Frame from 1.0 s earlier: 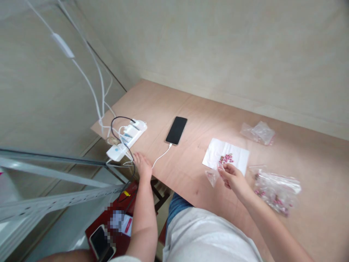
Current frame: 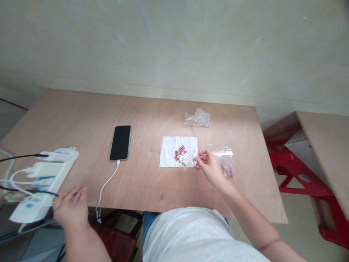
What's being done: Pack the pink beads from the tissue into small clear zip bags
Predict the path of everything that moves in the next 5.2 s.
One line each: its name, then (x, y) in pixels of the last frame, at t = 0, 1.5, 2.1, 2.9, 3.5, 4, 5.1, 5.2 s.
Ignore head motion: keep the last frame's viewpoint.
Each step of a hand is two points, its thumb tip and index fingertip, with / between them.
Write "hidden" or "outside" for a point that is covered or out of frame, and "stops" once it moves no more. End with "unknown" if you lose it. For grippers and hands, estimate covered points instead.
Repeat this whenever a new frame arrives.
small clear zip bag: (189, 159) (182, 169) (179, 163) (170, 161) (171, 160) (169, 160) (173, 159) (172, 159)
black cable: (25, 191) (34, 189) stops
left hand: (87, 186)/(85, 188) (184, 177)/(187, 164) (175, 171)/(175, 152) (169, 168)/(168, 156) (171, 165)/(170, 155) (170, 165)/(168, 155) (175, 164)/(173, 154) (175, 164)/(172, 153)
right hand: (195, 158)/(198, 155) (185, 162)/(186, 165) (185, 157)/(187, 160) (187, 152)/(185, 152) (184, 152)/(182, 150) (184, 151)/(184, 151) (179, 155)/(175, 154) (177, 160)/(174, 154)

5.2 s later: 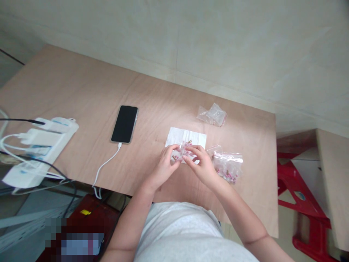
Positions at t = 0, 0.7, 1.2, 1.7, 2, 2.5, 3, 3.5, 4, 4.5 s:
small clear zip bag: (179, 154) (183, 152) (181, 152) (179, 152) (180, 151) (181, 155) (185, 159) (195, 167) (196, 177) (197, 165)
left hand: (181, 159)/(180, 148) (181, 161)/(180, 146) (184, 159)/(180, 144) (181, 158)/(178, 144) (181, 158)/(178, 144) (183, 160)/(180, 146) (188, 166)/(182, 150) (189, 167)/(188, 168) (197, 171)/(193, 179) (188, 161)/(189, 161)
right hand: (185, 157)/(183, 150) (194, 153)/(190, 153) (193, 156)/(188, 154) (191, 144)/(190, 144) (193, 143)/(192, 144) (190, 154)/(185, 152) (199, 162)/(198, 163) (208, 165)/(206, 165) (203, 175)/(203, 173) (207, 161)/(205, 160)

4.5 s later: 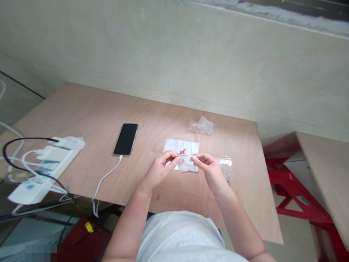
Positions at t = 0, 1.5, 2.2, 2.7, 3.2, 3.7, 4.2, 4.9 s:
small clear zip bag: (187, 164) (187, 169) (192, 166) (213, 165) (235, 156) (234, 160) (233, 163) (233, 163)
small clear zip bag: hidden hidden hidden hidden hidden (202, 125) (190, 163) (182, 177)
left hand: (179, 160)/(181, 161) (187, 167)/(187, 172) (182, 166)/(181, 170) (180, 163)/(181, 167) (172, 163)/(172, 169) (170, 167)/(169, 173) (186, 162)/(188, 166) (184, 171)/(178, 178)
right hand: (194, 159)/(194, 159) (188, 166)/(191, 167) (196, 165)/(199, 166) (220, 155)/(220, 162) (232, 143)/(231, 144) (207, 127)/(206, 123) (196, 163)/(192, 157) (179, 181)/(180, 180)

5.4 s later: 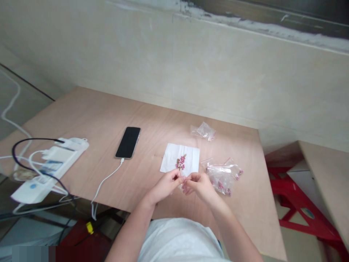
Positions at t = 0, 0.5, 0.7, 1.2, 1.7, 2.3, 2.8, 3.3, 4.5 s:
small clear zip bag: (184, 184) (183, 182) (181, 177) (184, 184) (182, 184) (168, 177) stops
left hand: (187, 177)/(181, 183) (181, 180)/(177, 182) (179, 181)/(184, 168) (179, 188)/(190, 179) (181, 192)/(184, 174) (174, 181)/(172, 168) stops
right hand: (185, 183)/(185, 186) (190, 179)/(191, 182) (183, 183)/(185, 187) (187, 188)/(188, 189) (181, 179)/(184, 185) (185, 167)/(185, 167) (187, 165)/(186, 166) (186, 166)/(184, 166) (184, 167)/(183, 166)

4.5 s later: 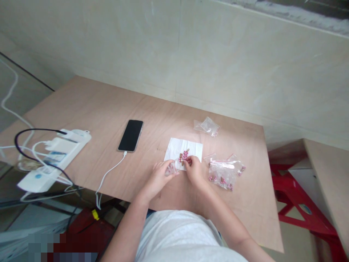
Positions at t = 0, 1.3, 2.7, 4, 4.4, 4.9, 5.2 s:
small clear zip bag: (172, 169) (173, 167) (170, 166) (176, 168) (178, 166) (185, 170) (190, 175)
left hand: (177, 173)/(175, 162) (177, 173)/(175, 162) (173, 171)/(172, 161) (175, 173)/(178, 163) (178, 172)/(178, 161) (182, 179)/(180, 166) (182, 184)/(184, 171)
right hand: (186, 161)/(185, 161) (185, 158)/(184, 158) (177, 163)/(175, 164) (185, 170)/(182, 168) (183, 173)/(187, 168) (201, 168)/(200, 171) (204, 173)/(202, 176)

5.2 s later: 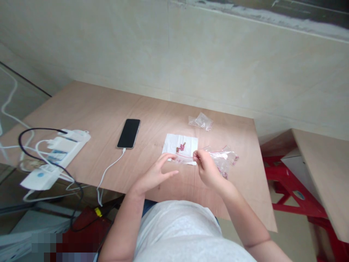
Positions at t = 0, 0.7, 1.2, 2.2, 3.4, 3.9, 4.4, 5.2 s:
small clear zip bag: (184, 162) (184, 163) (185, 165) (189, 166) (185, 173) (188, 168) (187, 164) (187, 168)
left hand: (177, 170)/(178, 159) (181, 159)/(182, 162) (182, 159)/(182, 165) (184, 162)/(182, 169) (188, 166)/(184, 175) (185, 162)/(184, 169) (182, 164)/(182, 169) (186, 165)/(186, 170)
right hand: (197, 160)/(195, 162) (188, 159)/(188, 160) (192, 159)/(192, 159) (195, 158)/(196, 158) (190, 162)/(193, 165) (195, 159)/(195, 159) (193, 162)/(193, 153) (187, 164)/(188, 167)

